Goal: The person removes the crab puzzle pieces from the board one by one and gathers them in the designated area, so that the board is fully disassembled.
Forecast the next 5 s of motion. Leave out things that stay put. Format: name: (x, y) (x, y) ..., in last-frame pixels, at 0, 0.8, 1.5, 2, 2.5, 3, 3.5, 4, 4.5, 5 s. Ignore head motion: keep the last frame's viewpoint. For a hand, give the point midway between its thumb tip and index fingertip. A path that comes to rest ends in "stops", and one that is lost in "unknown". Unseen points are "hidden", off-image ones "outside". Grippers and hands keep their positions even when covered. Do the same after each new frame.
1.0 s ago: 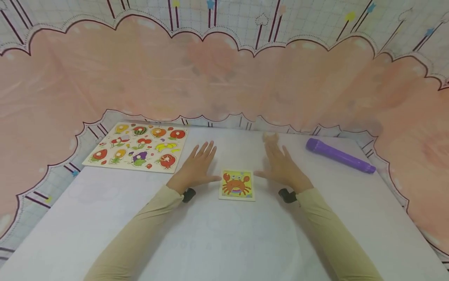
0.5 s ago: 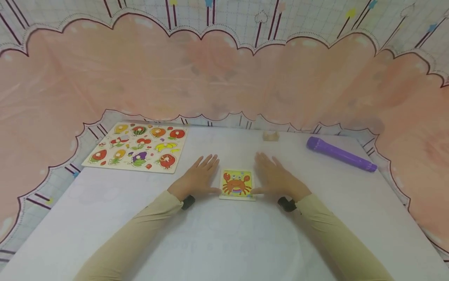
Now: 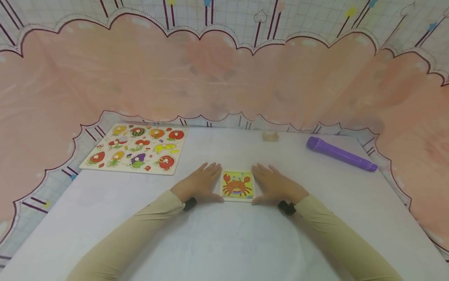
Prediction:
right hand: (247, 184) (245, 178) (238, 175) (237, 177) (234, 176) (234, 178) (228, 178) (225, 177) stops

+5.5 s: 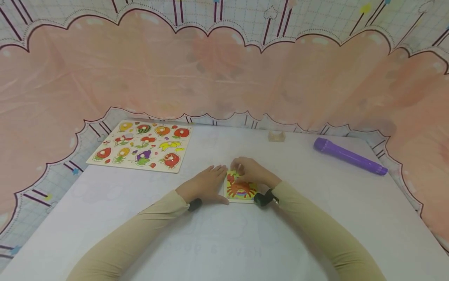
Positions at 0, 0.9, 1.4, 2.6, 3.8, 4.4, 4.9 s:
crab claw puzzle piece: (232, 177) (231, 177) (236, 171) (266, 155) stops
right hand: (228, 176) (228, 176) (233, 170) (265, 155) (266, 155) (245, 169) (232, 179)

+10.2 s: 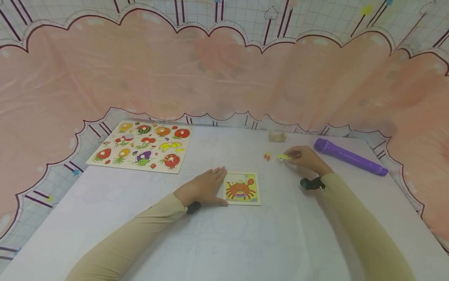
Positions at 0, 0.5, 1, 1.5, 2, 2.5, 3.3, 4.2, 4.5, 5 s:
right hand: (281, 158) (278, 156) (278, 156) (280, 150) (268, 159) (249, 176) (244, 183) (244, 180) stops

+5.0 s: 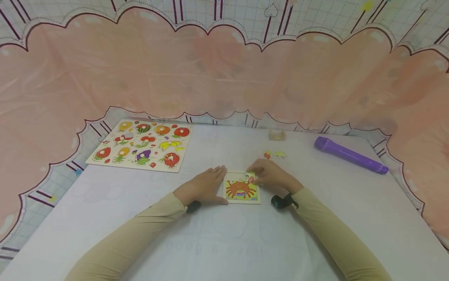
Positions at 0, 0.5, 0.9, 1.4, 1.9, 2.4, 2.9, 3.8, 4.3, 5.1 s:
crab claw puzzle piece: (250, 179) (251, 178) (253, 177) (266, 174) (293, 166) (297, 157) (294, 156) stops
right hand: (244, 177) (246, 176) (248, 175) (262, 173) (288, 165) (292, 158) (289, 156) (290, 156) (292, 154) (263, 166)

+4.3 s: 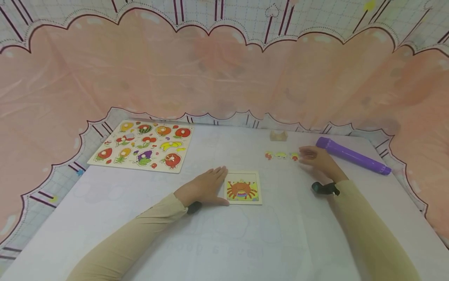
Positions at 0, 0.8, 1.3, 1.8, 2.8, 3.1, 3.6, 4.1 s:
right hand: (294, 155) (264, 167) (236, 178) (225, 182) (222, 184) stops

